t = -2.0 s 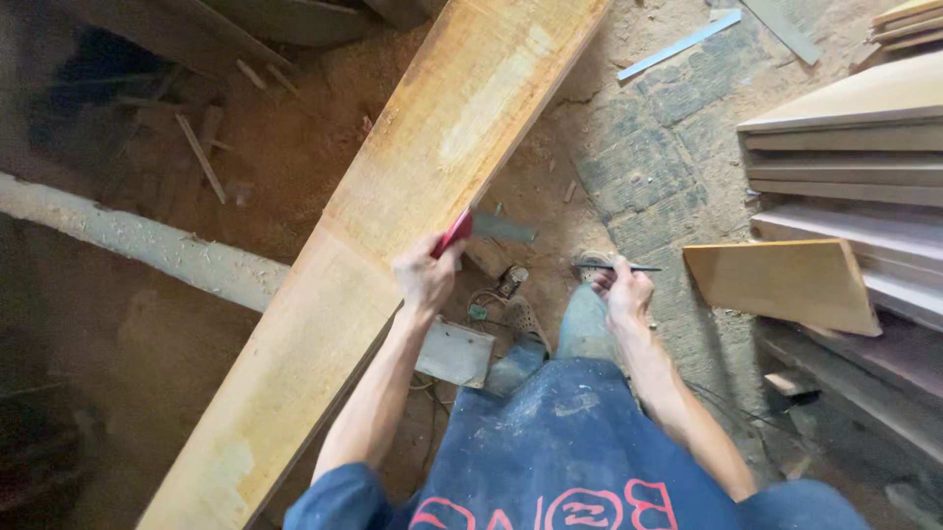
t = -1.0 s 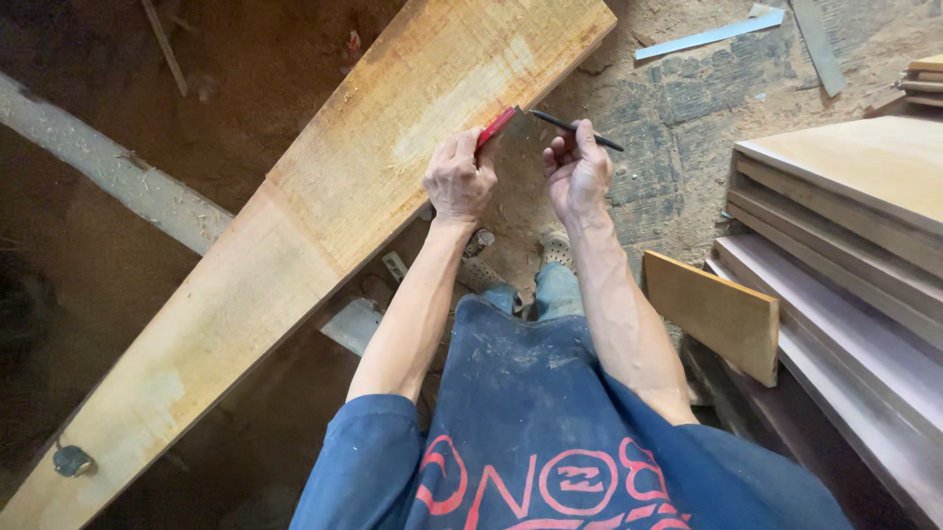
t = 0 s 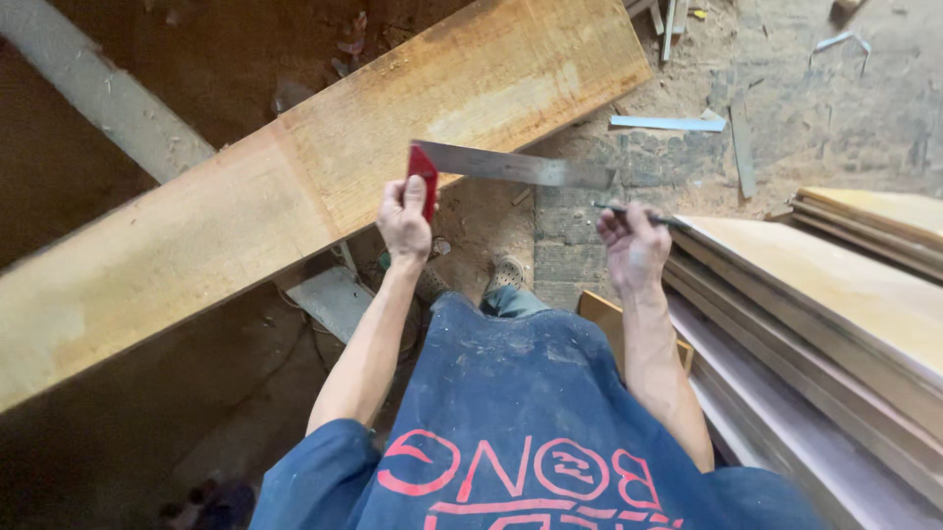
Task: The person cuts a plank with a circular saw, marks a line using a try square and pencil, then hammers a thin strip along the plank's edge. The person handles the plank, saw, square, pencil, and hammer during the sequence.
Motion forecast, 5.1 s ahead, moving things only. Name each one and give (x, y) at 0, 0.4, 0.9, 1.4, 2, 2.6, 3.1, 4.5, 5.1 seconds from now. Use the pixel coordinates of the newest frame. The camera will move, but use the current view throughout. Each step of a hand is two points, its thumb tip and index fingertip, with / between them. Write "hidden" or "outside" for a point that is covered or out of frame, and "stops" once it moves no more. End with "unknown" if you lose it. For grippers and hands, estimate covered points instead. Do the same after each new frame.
try square with red handle: (471, 162) (321, 105) (321, 74) (318, 76) (338, 70) (328, 26) (348, 15) (374, 35) (392, 48)
black pencil: (637, 213) (538, 179) (446, 127) (505, 82) (526, 182) (472, 161) (471, 138) (480, 130) (479, 186)
left hand: (416, 174)/(421, 183) (294, 153)/(309, 167) (305, 127)/(305, 147) (310, 129)/(307, 147) (336, 116)/(331, 123) (367, 98)/(339, 76) (376, 103)/(343, 77) (398, 111)/(387, 96) (412, 122)/(400, 104)
right hand: (637, 205)/(635, 208) (504, 178)/(505, 165) (420, 113)/(423, 113) (474, 81)/(478, 82) (498, 164)/(500, 165) (469, 144)/(458, 145) (466, 112)/(457, 100) (465, 104)/(453, 87) (449, 111)/(433, 94)

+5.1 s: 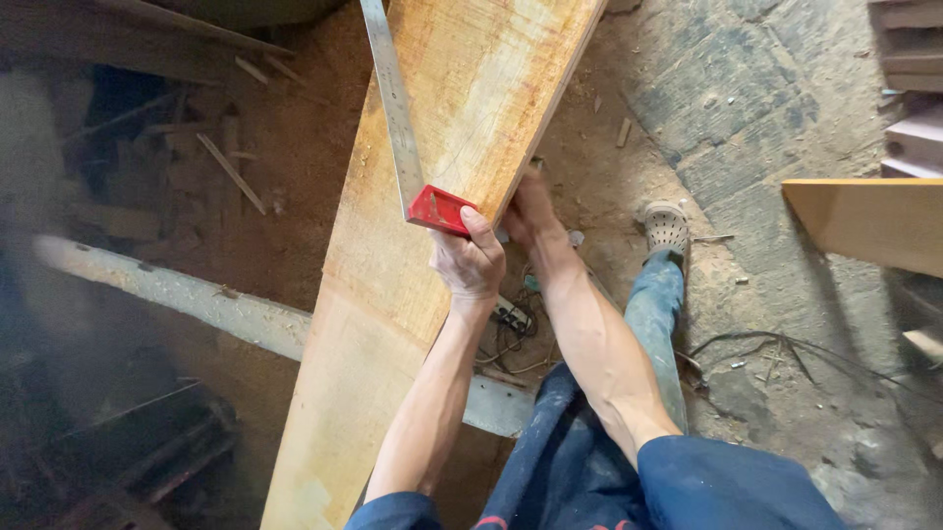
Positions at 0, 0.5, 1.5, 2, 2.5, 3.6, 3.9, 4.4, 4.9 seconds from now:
try square with red handle: (407, 162) (381, 191) (488, 279) (532, 251) outside (934, 295) outside outside outside
black pencil: (584, 201) (613, 246) (494, 243) (525, 281) hidden hidden hidden hidden hidden
short wooden board: (454, 125) (454, 125) (454, 125) (483, 142) (713, 259) outside stops
left hand: (471, 210)/(450, 202) (456, 231)/(454, 224) (358, 258)/(315, 255) (424, 249)/(399, 256) (654, 433)/(629, 376) (868, 272)/(857, 261) (800, 288)/(788, 280) (609, 497)/(604, 466) outside
right hand: (501, 156)/(476, 152) (605, 230)/(599, 247) (484, 262)/(499, 275) (494, 277)/(510, 281) (842, 375)/(897, 423) outside outside (565, 484)/(599, 497) outside

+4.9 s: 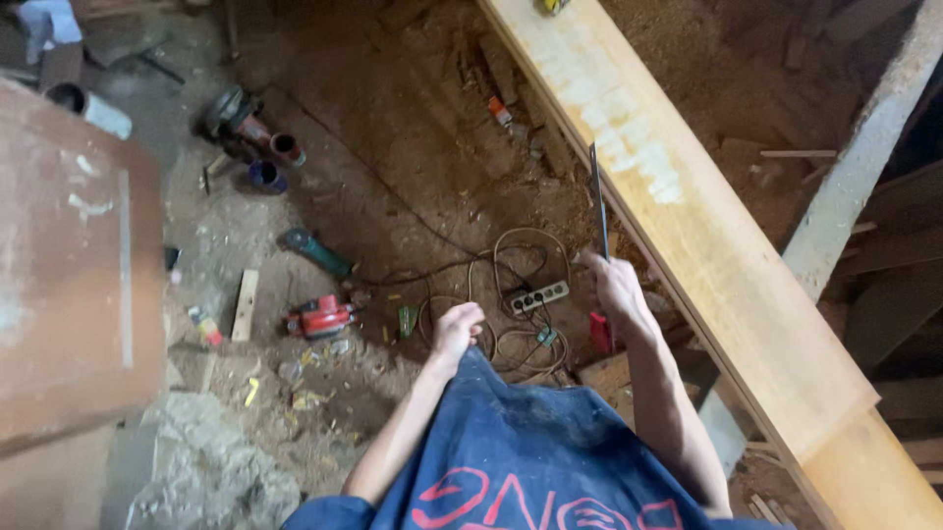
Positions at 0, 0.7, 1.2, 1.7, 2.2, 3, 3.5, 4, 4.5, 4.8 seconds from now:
try square with red handle: (603, 243) (653, 21) (630, 113) (449, 220) (357, 243) (298, 287) stops
black pencil: hidden hidden hidden hidden (311, 206) (279, 203) hidden hidden hidden hidden
yellow and black tape measure: (553, 6) (553, 6) (544, 107) (381, 191) (359, 272) (301, 329) stops
hammer-shaped wooden marking gauge: hidden hidden hidden hidden (292, 140) (274, 152) (283, 108) (390, 102) (595, 147) (679, 164)
left hand: (479, 309)/(480, 303) (447, 150)/(447, 154) (418, 156)/(422, 163) (362, 217)/(362, 220) (322, 233)/(325, 234) (339, 237)/(342, 241) (308, 184)/(317, 185) (376, 125)/(389, 134) (569, 147)/(567, 168) (602, 183)/(595, 181)
right hand: (585, 251)/(592, 277) (605, 28)/(655, 24) (552, 99)/(573, 109) (345, 165)/(353, 178) (301, 225)/(318, 232) (285, 173)/(295, 169) (316, 129)/(311, 134) (413, 135)/(431, 132) (570, 167)/(608, 139) (654, 178)/(680, 173)

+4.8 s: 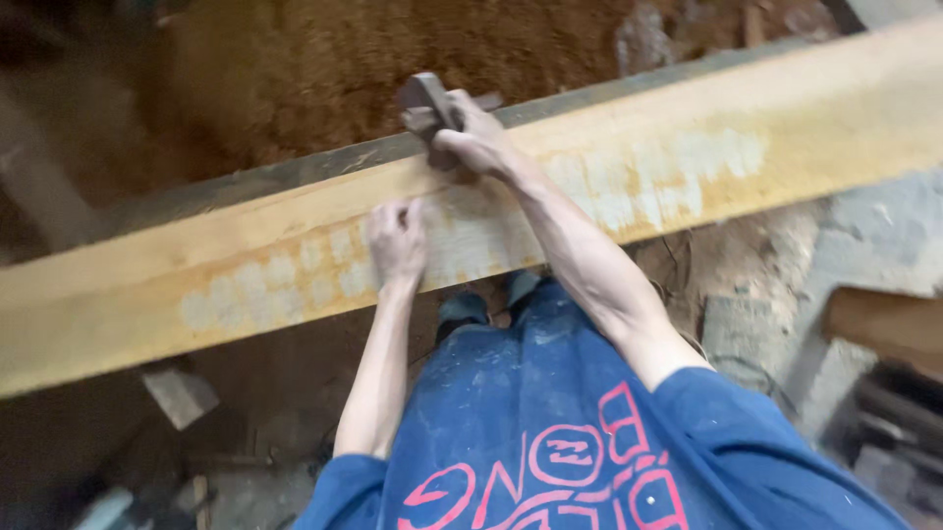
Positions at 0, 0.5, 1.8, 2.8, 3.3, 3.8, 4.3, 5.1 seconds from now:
long pale wooden plank: (471, 224) (476, 201) (310, 189) (283, 169) (287, 165) (272, 151) (238, 181) (254, 181)
hammer-shaped wooden marking gauge: (435, 118) (433, 93) (318, 139) (111, 187) (96, 185) (51, 176) outside outside
left hand: (418, 206)/(410, 209) (363, 261)/(361, 269) (258, 207)/(254, 215) (294, 134)/(216, 197) (296, 125)/(226, 181) (191, 133)/(124, 189) (192, 150)/(141, 233) (173, 167)/(113, 237)
right hand: (439, 149)/(438, 105) (435, 132)/(436, 73) (355, 157)/(322, 129) (147, 208)/(97, 176) (140, 206)/(88, 174) (91, 197)/(50, 164) outside outside

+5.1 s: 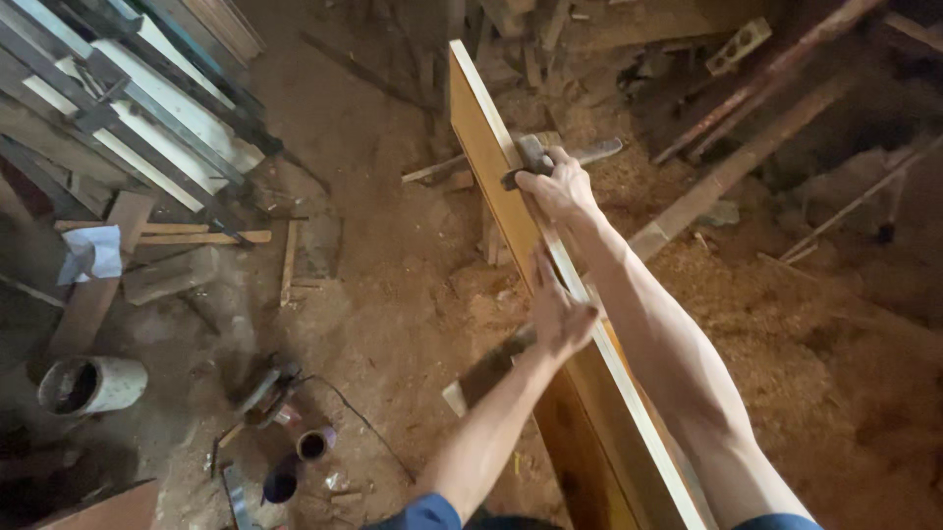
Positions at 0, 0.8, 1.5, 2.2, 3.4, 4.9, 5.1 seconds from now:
long pale wooden plank: (604, 361) (630, 456) outside (638, 529) outside outside outside
hammer-shaped wooden marking gauge: (535, 158) (724, 529) outside outside outside outside outside
left hand: (605, 296)/(535, 244) (625, 375)/(602, 332) (613, 391)/(572, 331) (603, 400)/(541, 348) outside outside outside
right hand: (519, 180)/(540, 152) outside/(716, 499) outside outside outside outside outside

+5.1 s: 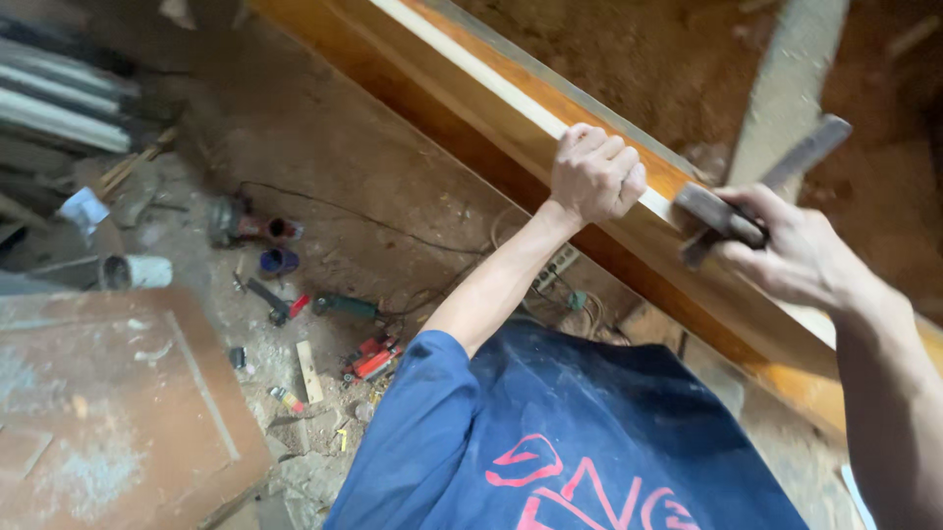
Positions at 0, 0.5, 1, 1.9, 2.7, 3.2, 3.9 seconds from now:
long pale wooden plank: (589, 162) (584, 174) (601, 178) (585, 171) (545, 182) (427, 122) (463, 138)
hammer-shaped wooden marking gauge: (722, 218) (870, 368) (858, 361) outside (895, 397) hidden hidden
left hand: (630, 156)/(614, 165) (626, 181)/(603, 188) (640, 184)/(620, 194) (629, 175)/(609, 184) (622, 199)/(611, 206) (454, 102)/(427, 76) (464, 91)/(383, 41)
right hand: (722, 250)/(721, 195) (856, 399)/(857, 348) (846, 392)/(845, 345) (930, 406)/outside (884, 409)/(889, 389) (776, 394)/(793, 380) (827, 366)/(857, 357)

